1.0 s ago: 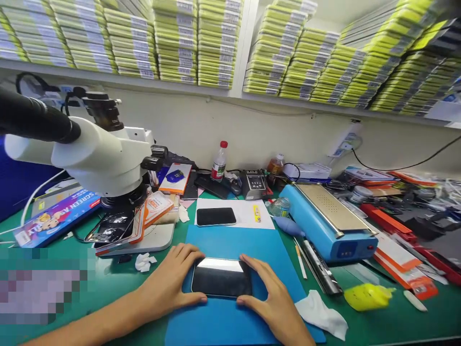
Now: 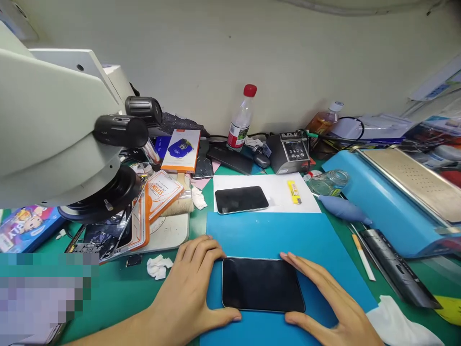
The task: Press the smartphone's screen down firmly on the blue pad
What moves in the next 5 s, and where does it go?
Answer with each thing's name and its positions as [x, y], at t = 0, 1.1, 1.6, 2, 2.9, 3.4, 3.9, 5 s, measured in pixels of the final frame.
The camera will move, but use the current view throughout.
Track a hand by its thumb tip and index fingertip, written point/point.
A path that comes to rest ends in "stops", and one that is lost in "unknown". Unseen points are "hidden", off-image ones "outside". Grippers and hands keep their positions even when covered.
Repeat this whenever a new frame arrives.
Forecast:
left hand: [236, 313]/[225, 257] [228, 309]/[226, 265] [230, 307]/[228, 264] stops
right hand: [287, 301]/[286, 255] [284, 302]/[282, 253] [284, 305]/[282, 255] [285, 309]/[281, 256] [286, 311]/[282, 256] [285, 314]/[283, 257] [286, 317]/[282, 258] [286, 312]/[282, 256]

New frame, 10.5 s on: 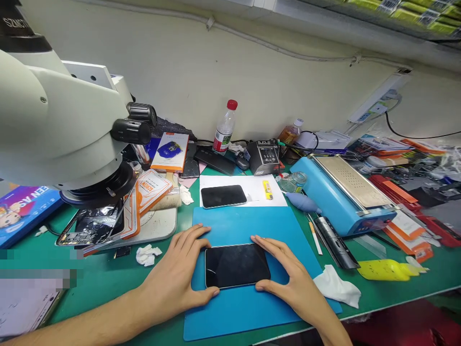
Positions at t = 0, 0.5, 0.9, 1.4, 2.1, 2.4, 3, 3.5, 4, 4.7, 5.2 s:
left hand: [211, 282]/[210, 250] [210, 281]/[211, 250] [211, 280]/[211, 249] [209, 280]/[218, 255] [211, 283]/[218, 260] stops
right hand: [254, 276]/[254, 237] [255, 276]/[253, 237] [255, 277]/[254, 237] [254, 276]/[254, 237] [257, 278]/[256, 235] [256, 278]/[255, 237] [240, 292]/[236, 264] [223, 304]/[220, 263] [235, 315]/[221, 278] [257, 313]/[247, 280] [256, 315]/[247, 278]

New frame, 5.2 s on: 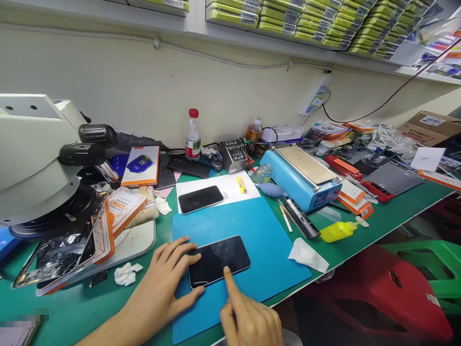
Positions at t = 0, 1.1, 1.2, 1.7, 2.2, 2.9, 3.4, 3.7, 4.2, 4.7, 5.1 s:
right hand: [238, 296]/[228, 266] [249, 276]/[239, 258] [244, 281]/[234, 257] [242, 270]/[231, 253] [233, 269]/[227, 250] [237, 263]/[230, 245] [231, 264]/[221, 243] [234, 265]/[227, 244] [237, 260]/[225, 244] [244, 251]/[236, 237] [244, 250]/[236, 237]

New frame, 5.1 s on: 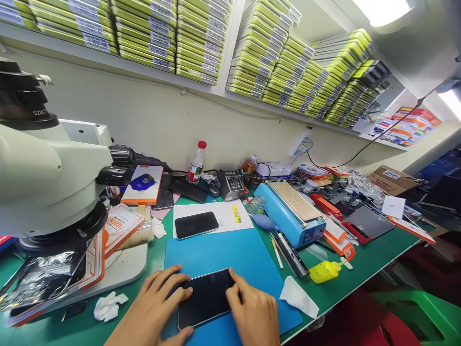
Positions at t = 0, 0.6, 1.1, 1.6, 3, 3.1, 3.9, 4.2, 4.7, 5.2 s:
left hand: [181, 314]/[189, 294] [174, 316]/[187, 278] [174, 317]/[187, 276] [175, 319]/[188, 276] [178, 316]/[188, 275] [179, 316]/[188, 274] [182, 320]/[189, 278] stops
right hand: [235, 284]/[226, 270] [224, 293]/[220, 271] [219, 296]/[211, 276] [219, 298]/[209, 279] [247, 271]/[236, 258] [244, 269]/[235, 257] [234, 264]/[230, 268] [234, 262]/[230, 267] [233, 260]/[231, 271] [233, 258]/[233, 269]

